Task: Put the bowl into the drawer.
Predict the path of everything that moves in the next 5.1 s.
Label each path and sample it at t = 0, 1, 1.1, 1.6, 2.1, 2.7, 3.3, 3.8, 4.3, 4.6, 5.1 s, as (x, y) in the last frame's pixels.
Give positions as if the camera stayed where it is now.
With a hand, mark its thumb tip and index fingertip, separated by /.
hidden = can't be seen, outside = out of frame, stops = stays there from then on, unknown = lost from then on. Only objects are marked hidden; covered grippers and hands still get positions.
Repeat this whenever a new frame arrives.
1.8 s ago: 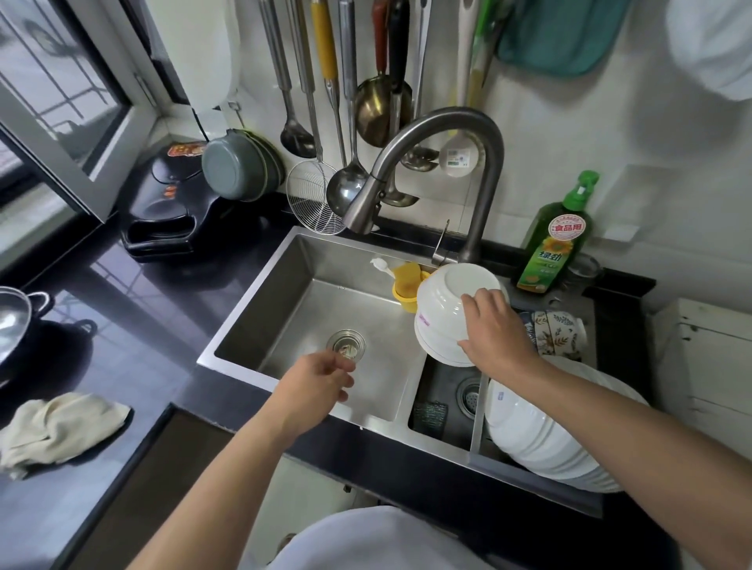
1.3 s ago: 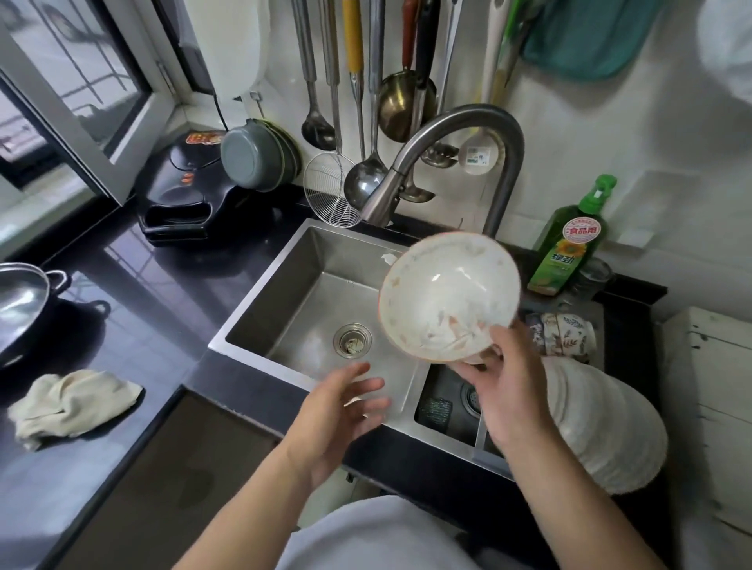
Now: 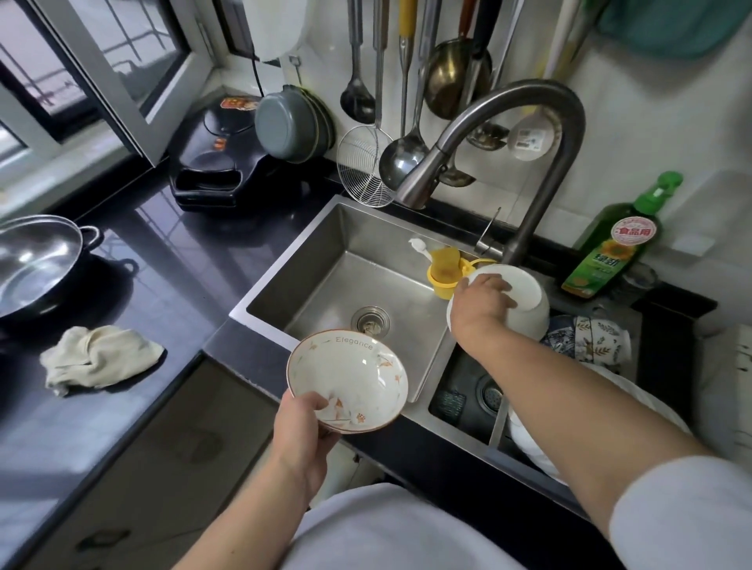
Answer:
white floral bowl with orange rim: (348, 381) (378, 361) (384, 362) (333, 367) outside hidden hidden hidden outside outside outside
white floral bowl with orange rim: (503, 303) (519, 271) (526, 263) (472, 327) (260, 446) outside outside outside outside outside outside
left hand: (326, 405)/(322, 374) (354, 385)/(351, 356) (360, 385)/(355, 359) (314, 399)/(304, 359) outside unknown
right hand: (477, 313)/(469, 272) (508, 309)/(518, 265) (518, 303)/(532, 257) (524, 321)/(528, 295) (319, 418)/(325, 436) outside outside outside outside outside outside

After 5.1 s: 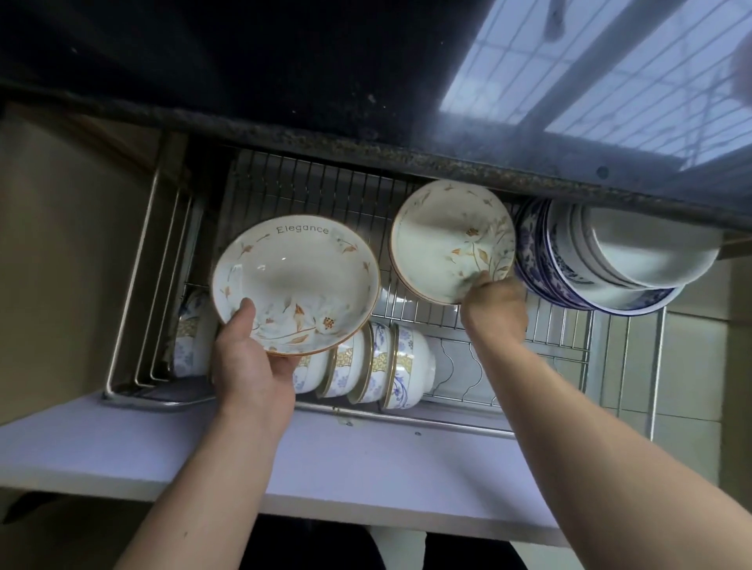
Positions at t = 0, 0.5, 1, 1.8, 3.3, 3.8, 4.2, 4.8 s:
white floral bowl with orange rim: (295, 283) (297, 285) (351, 298) (458, 224) hidden hidden hidden hidden
left hand: (255, 298)/(262, 281) (257, 299)/(265, 282) (301, 300)/(319, 288) (336, 321)/(334, 288) unknown
right hand: (488, 271)/(497, 287) (440, 280)/(440, 266) (435, 297)/(420, 324) (490, 251)/(487, 266) unknown

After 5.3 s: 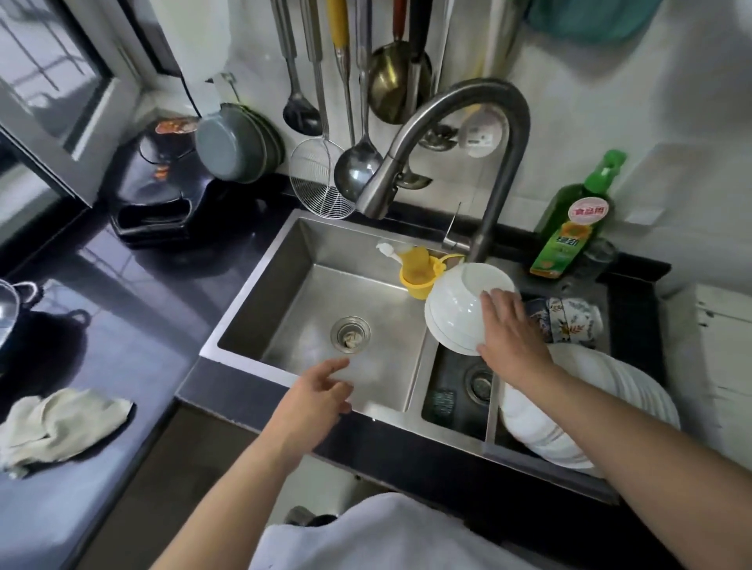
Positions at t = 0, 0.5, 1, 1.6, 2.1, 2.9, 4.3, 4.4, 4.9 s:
white bowl with orange dots: (470, 301) (470, 302) (482, 298) (393, 360) (332, 377) (338, 371) hidden hidden hidden
white bowl with orange dots: hidden hidden hidden (476, 305) (471, 306) (478, 292) outside outside hidden
left hand: (354, 388)/(352, 367) (355, 372)/(365, 361) (365, 356)/(382, 351) (372, 380)/(376, 359) (308, 395)/(307, 375) (314, 390)/(310, 374) unknown
right hand: (483, 352)/(488, 298) (489, 347)/(492, 301) (508, 348)/(525, 299) (416, 401)/(413, 370) (458, 357)/(479, 302) (489, 341)/(508, 298) outside outside outside

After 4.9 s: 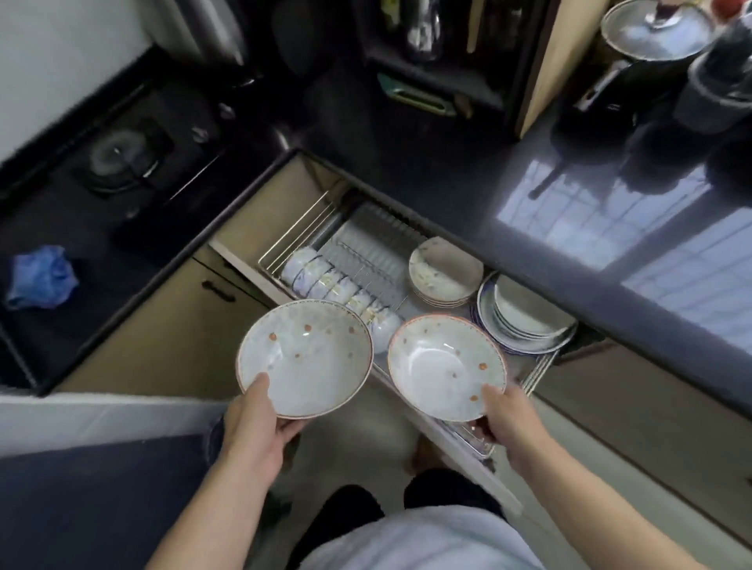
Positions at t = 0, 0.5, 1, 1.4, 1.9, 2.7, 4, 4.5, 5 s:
white bowl with orange dots: (304, 358) (325, 283) (348, 281) (346, 278) (355, 280) (456, 278) (437, 263) (437, 263) hidden
white bowl with orange dots: (447, 367) (413, 283) (440, 265) (440, 267) (431, 259) hidden hidden hidden hidden
left hand: (267, 374)/(273, 367) (295, 282)/(298, 270) (321, 273)/(323, 260) (319, 273)/(320, 257) (326, 270)/(330, 258) (344, 274)/(344, 250) (440, 302)/(457, 308) outside unknown
right hand: (486, 398)/(466, 395) (439, 321)/(429, 316) (447, 293)/(442, 297) (454, 292)/(440, 299) (437, 280)/(422, 300) (450, 287)/(442, 296) (542, 369)/(536, 379) unknown

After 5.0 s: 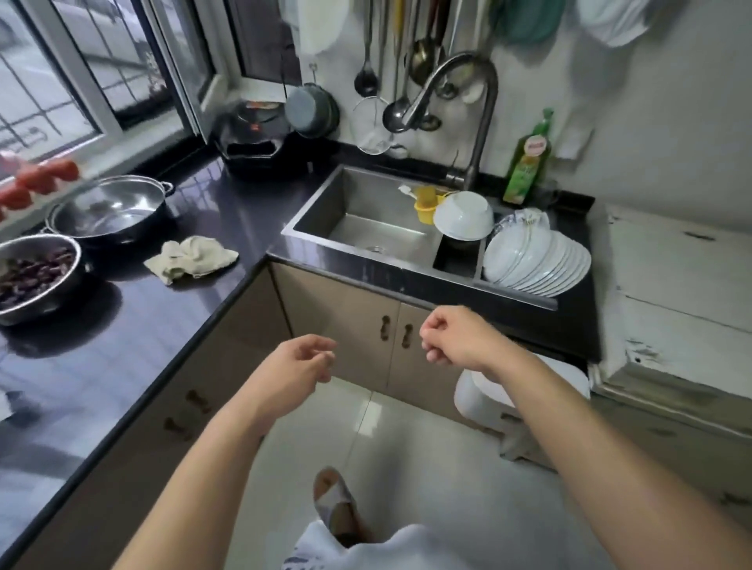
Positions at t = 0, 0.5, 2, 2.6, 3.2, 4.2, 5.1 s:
white bowl with orange dots: (464, 216) (464, 216) (464, 205) (468, 197) (427, 186) (377, 221) (366, 220)
white bowl with orange dots: hidden hidden hidden hidden (473, 162) (463, 205) (464, 183)
left hand: (332, 353)/(340, 349) (381, 245)/(388, 245) (393, 218)/(399, 218) (399, 221)/(404, 222) (399, 188)/(411, 201) (353, 206)/(363, 207) (345, 209)/(353, 208)
right hand: (432, 329)/(425, 336) (442, 253)/(438, 257) (475, 228)/(473, 205) (483, 218)/(481, 190) (453, 183)/(443, 183) (477, 229)/(470, 205) (468, 201)/(474, 195)

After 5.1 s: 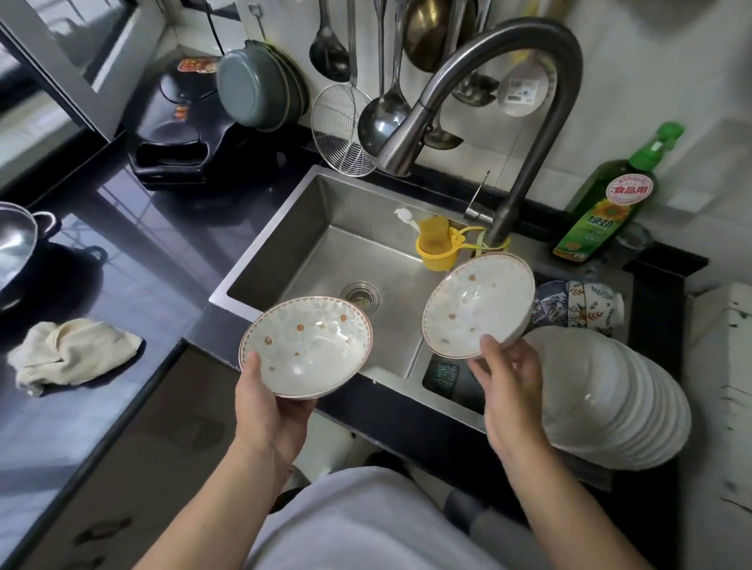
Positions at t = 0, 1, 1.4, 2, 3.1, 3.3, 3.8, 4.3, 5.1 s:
white bowl with orange dots: (307, 347) outside hidden hidden outside outside outside outside outside
white bowl with orange dots: (478, 304) outside outside hidden outside outside outside outside hidden
left hand: (258, 353)/(280, 337) outside unknown
right hand: (482, 339)/(494, 325) outside outside outside outside outside outside outside outside

